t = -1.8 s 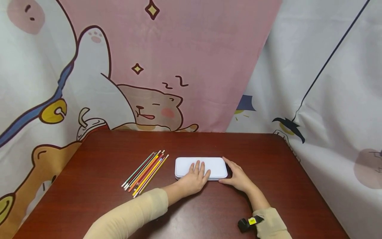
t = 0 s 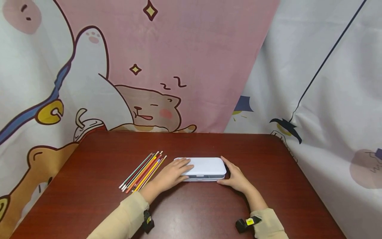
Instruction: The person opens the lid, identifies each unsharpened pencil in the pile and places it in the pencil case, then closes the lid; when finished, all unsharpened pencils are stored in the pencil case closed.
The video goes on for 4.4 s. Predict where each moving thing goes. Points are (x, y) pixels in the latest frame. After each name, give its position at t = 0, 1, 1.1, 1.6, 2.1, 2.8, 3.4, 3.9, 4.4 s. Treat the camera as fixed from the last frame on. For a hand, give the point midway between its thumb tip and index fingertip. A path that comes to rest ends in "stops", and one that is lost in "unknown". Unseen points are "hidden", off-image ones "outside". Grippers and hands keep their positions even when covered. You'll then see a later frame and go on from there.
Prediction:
left hand: (195, 172) (195, 158) (194, 156) (193, 146) (191, 141) (189, 139) (179, 141) (168, 151) (158, 165)

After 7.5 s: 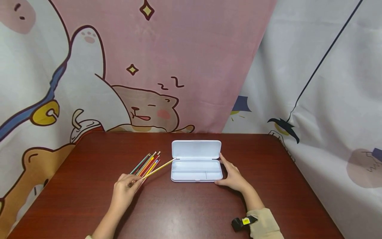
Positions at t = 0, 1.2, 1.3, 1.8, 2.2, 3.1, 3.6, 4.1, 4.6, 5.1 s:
yellow and black striped pencil: (155, 171) (186, 161) (189, 161) (195, 163) (197, 163) (196, 167) stops
left hand: (145, 180) (173, 164) (175, 164) (184, 163) (188, 164) (190, 166) (186, 164) (172, 168) (159, 178) (150, 184)

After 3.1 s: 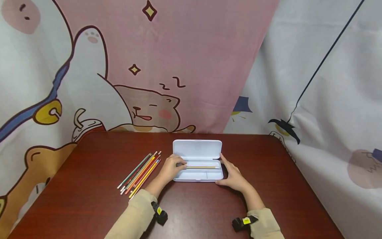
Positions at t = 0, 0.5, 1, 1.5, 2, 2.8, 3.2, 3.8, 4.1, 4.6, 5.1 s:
red pencil: hidden hidden hidden hidden (149, 175) (148, 177) (150, 178) (154, 175) (157, 173) (168, 167) (183, 162)
left hand: (191, 166) (187, 163) (173, 167) (160, 177) (151, 184) (148, 186) (148, 187) (148, 183) (151, 180) (162, 172) (177, 165)

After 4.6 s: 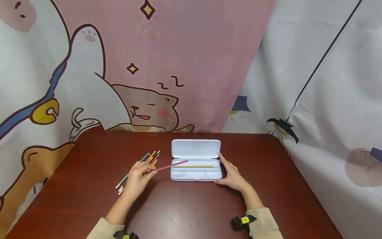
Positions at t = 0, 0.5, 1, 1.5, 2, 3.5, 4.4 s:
red pencil: (167, 167) (182, 161) (192, 160) (195, 161) stops
left hand: (160, 172) (176, 165) (186, 162) (191, 162) (193, 165) (172, 169) (144, 184)

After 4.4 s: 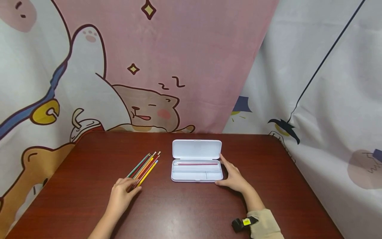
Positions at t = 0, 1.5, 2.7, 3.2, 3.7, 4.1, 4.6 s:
bright yellow pencil: (144, 179) (150, 178) (177, 166) (190, 163) (195, 164) (196, 166) (196, 167)
left hand: (144, 185) (144, 187) (169, 169) (182, 165) (189, 165) (192, 165) (193, 166)

